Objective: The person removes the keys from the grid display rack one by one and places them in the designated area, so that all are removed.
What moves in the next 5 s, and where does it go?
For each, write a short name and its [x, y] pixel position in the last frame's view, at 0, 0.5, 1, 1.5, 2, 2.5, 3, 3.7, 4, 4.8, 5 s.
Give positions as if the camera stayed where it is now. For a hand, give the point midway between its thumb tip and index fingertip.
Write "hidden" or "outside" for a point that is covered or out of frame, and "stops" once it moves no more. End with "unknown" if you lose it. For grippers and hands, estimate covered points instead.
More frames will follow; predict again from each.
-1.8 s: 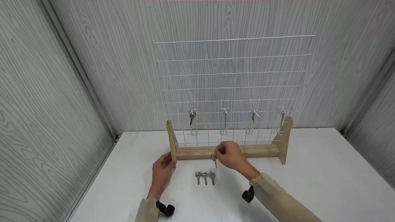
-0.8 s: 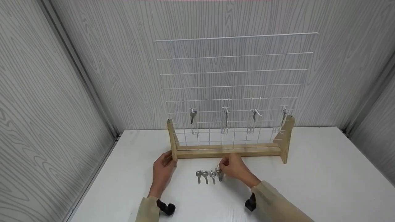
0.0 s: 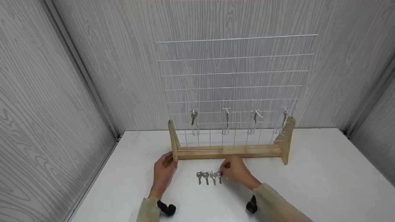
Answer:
right hand: [218, 167] [221, 161] [234, 148] [258, 128] [281, 105] [288, 103] [287, 108] [285, 110] [286, 111] stops

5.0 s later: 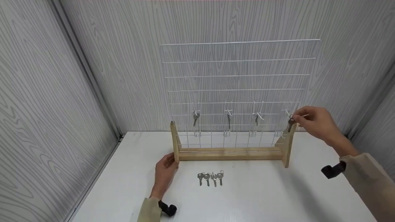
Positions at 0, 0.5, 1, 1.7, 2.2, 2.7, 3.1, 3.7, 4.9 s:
silver key: [291, 124] [291, 125] [285, 130] [271, 139] [266, 141] [259, 144] [254, 147] [246, 153] [233, 169]
right hand: [290, 114] [291, 116] [284, 121] [272, 130] [264, 132] [256, 134] [251, 138] [244, 143] [230, 158]

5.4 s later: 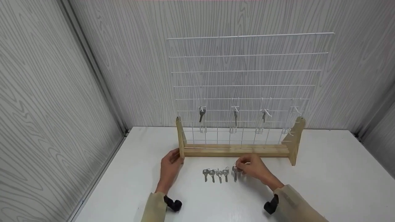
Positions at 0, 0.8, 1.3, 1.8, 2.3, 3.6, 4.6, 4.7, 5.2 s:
right hand: [233, 161] [231, 164] [231, 165] [233, 161] [241, 153] [266, 112] stops

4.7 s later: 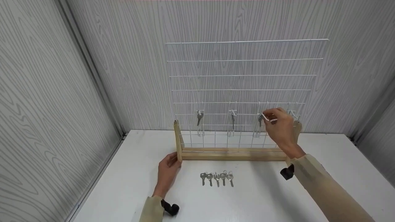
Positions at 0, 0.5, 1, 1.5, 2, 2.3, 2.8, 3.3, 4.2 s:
silver key: [260, 120] [262, 120] [264, 122] [264, 125] [267, 126] [268, 128] [266, 136] [258, 148] [245, 160]
right hand: [261, 114] [263, 113] [263, 114] [265, 115] [267, 116] [267, 118] [265, 126] [257, 137] [243, 150]

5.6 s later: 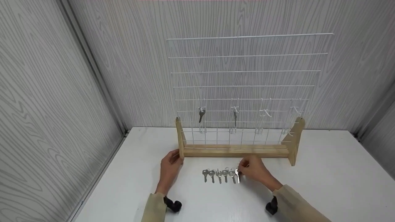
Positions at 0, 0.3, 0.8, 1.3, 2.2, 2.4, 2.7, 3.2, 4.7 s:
right hand: [237, 165] [236, 166] [238, 162] [238, 153] [242, 133] [241, 129] [238, 121] [236, 110] [236, 110]

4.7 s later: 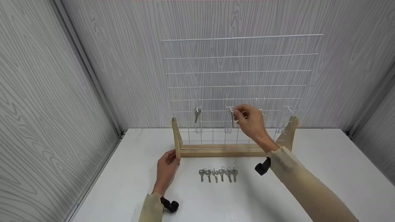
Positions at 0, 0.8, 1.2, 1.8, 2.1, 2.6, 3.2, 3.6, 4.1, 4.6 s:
silver key: [233, 119] [235, 120] [236, 121] [238, 127] [239, 130] [242, 138] [243, 150] [243, 158] [243, 164] [241, 173]
right hand: [231, 109] [234, 112] [236, 114] [238, 117] [241, 120] [242, 128] [241, 139] [241, 147] [240, 154] [239, 160]

